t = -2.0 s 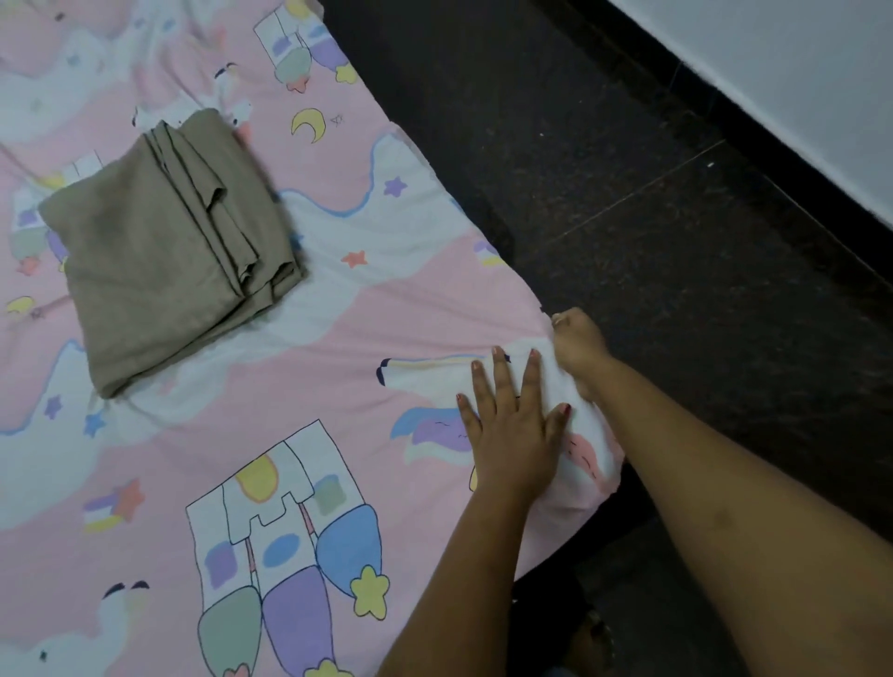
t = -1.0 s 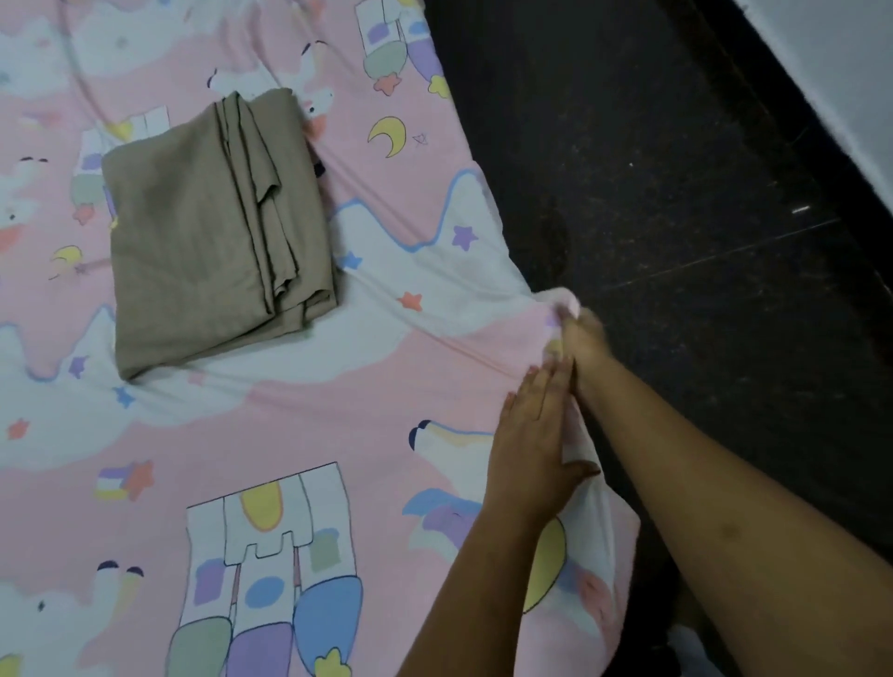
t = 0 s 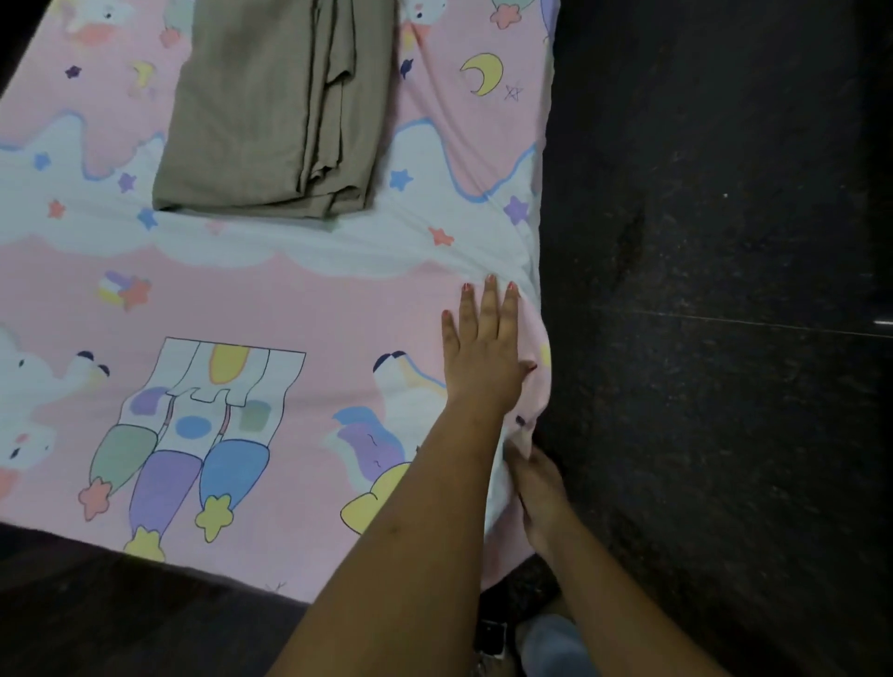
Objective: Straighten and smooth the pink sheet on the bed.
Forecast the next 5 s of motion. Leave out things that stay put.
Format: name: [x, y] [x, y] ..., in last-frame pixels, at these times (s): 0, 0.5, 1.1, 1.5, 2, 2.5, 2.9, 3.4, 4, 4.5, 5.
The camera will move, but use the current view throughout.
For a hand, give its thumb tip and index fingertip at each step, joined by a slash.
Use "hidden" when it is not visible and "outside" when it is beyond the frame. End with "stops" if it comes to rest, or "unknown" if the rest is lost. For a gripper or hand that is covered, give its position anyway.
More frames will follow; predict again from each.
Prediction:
pink unicorn-print bed sheet: [272, 286] [266, 297] [274, 339] [307, 363] [310, 374] [307, 382] [309, 379] [278, 337] [309, 286] [344, 248] [348, 229]
left hand: [534, 354]/[504, 278] [516, 524]/[516, 447] [424, 582]/[449, 619] [464, 607]/[489, 620] [436, 593]/[451, 617] [444, 588]/[441, 591] [438, 562]/[430, 579] [485, 489]/[460, 498] [505, 294]/[452, 287] [569, 277]/[516, 227] [540, 200]/[527, 193]
right hand: [501, 431]/[495, 434] [560, 508]/[579, 502] [492, 468]/[468, 484] [511, 466]/[503, 483] [506, 506]/[504, 517] [492, 521]/[486, 528] [515, 530]/[520, 507] [533, 312]/[510, 337] [539, 178]/[522, 219] [583, 178]/[581, 188] [549, 63]/[529, 122]

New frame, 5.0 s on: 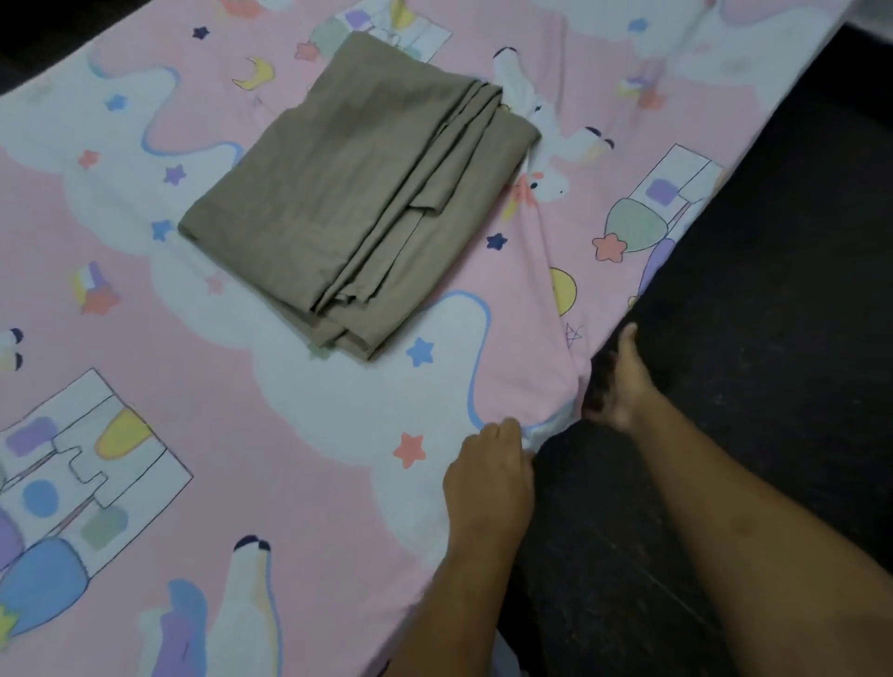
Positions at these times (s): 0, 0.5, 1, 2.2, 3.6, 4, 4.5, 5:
pink unicorn-print bed sheet: [335, 363] [409, 337] [437, 305] [551, 180] [580, 85] [596, 67] [592, 65] [625, 60]
left hand: [526, 461]/[515, 454] [587, 412]/[546, 319] [601, 362]/[569, 293] [707, 224]/[680, 172] [729, 161]/[706, 127] [749, 136]/[724, 106] [754, 116]/[749, 84] [777, 107]/[777, 73]
right hand: [622, 319]/[577, 344] [666, 342]/[661, 346] [688, 247]/[631, 256] [754, 180]/[744, 192] [778, 86]/[733, 124] [832, 88]/[816, 103] [816, 75]/[805, 99] [878, 33]/[858, 50]

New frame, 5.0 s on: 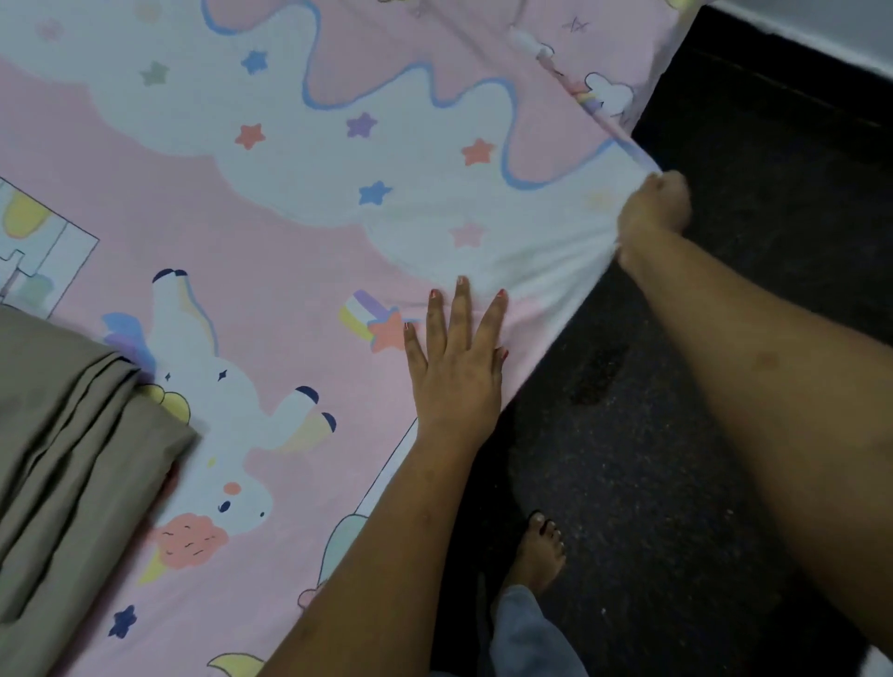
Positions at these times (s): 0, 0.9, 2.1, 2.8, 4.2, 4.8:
pink unicorn-print bed sheet: [293, 279] [347, 141] [376, 28] [415, 15] outside outside
left hand: [497, 341]/[494, 289] [575, 232]/[574, 166] [619, 110]/[601, 58] [657, 52]/[643, 3] outside outside
right hand: [652, 178]/[639, 188] [626, 88]/[614, 96] [695, 20]/[680, 22] outside/[720, 29] outside outside

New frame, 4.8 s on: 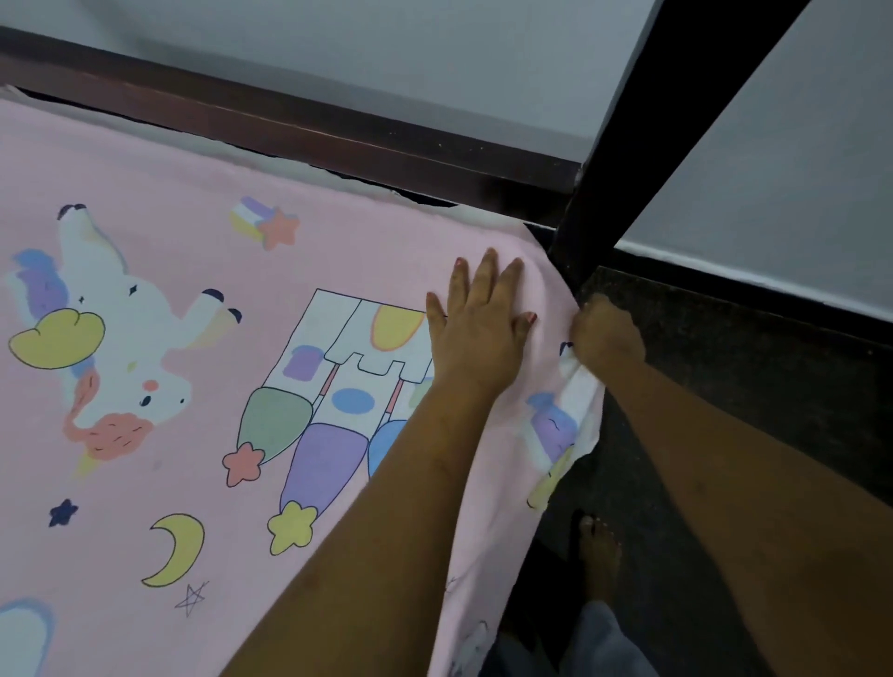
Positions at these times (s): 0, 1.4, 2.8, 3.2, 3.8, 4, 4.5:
pink unicorn-print bed sheet: [251, 391] [249, 386] [216, 646] [246, 633] [253, 597] [237, 593] outside
left hand: [525, 305]/[511, 253] [560, 290]/[545, 241] outside outside outside [544, 665]/outside outside/[239, 668]
right hand: [591, 317]/[593, 318] [529, 349]/[551, 344] [456, 537]/[438, 548] [471, 526]/[472, 509] [508, 484]/[504, 485] [516, 448]/[503, 459] [395, 521]/[383, 463]

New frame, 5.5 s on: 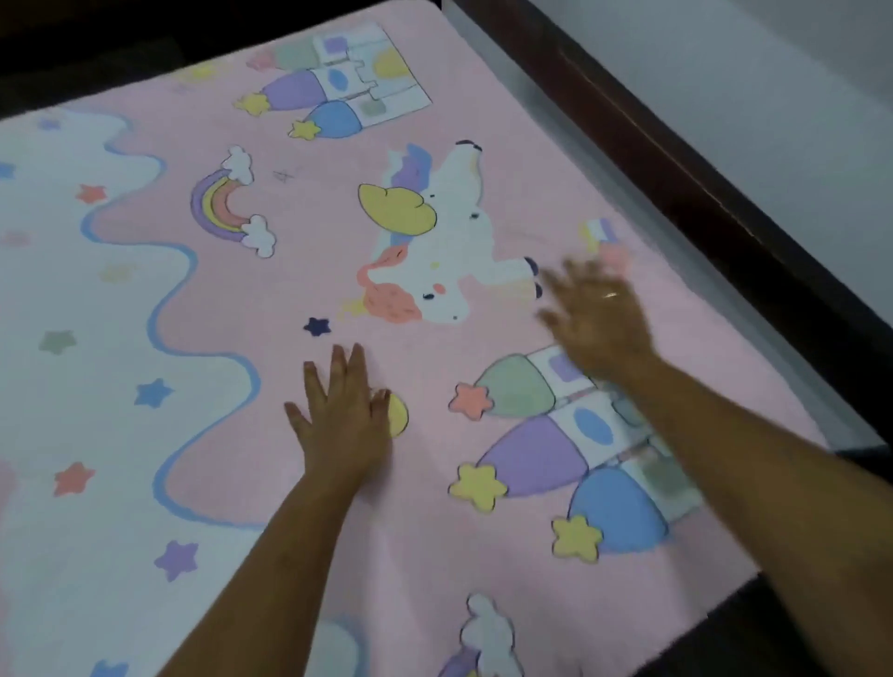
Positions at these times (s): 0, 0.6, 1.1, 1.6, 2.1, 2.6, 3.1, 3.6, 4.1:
pink unicorn-print bed sheet: [342, 370] [372, 295] [344, 301] [325, 303] [276, 388] [38, 581] outside outside outside
left hand: [373, 384]/[350, 341] [394, 261]/[369, 236] [392, 270]/[365, 245] [396, 263]/[369, 235] [297, 420]/[271, 389] outside outside outside outside
right hand: [543, 305]/[548, 267] [523, 165]/[534, 136] [384, 182]/[376, 153] [405, 189]/[411, 157] [349, 303]/[356, 265] outside [41, 607]/[103, 509] outside outside

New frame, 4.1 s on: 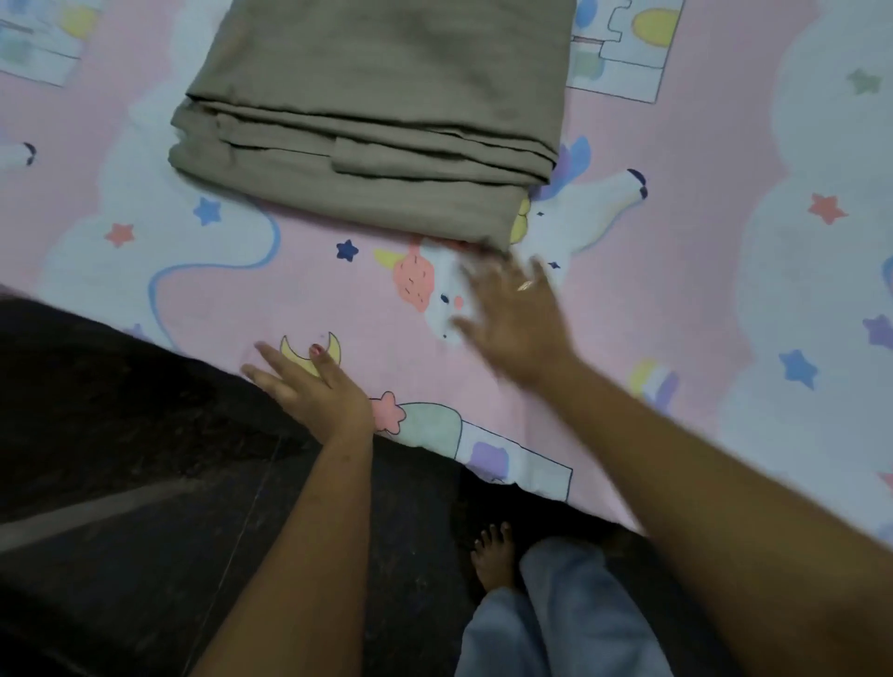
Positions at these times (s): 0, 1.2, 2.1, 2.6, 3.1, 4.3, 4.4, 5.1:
pink unicorn-print bed sheet: [530, 244] [236, 224] [158, 141] [117, 112] [60, 113] [46, 132] [33, 136] [83, 141]
left hand: [309, 344]/[257, 342] [53, 341]/[19, 302] outside outside outside outside outside [10, 209]/[4, 166]
right hand: [457, 312]/[469, 266] [96, 388]/[99, 336] outside [21, 161]/[68, 135] outside outside outside [71, 286]/[118, 257]

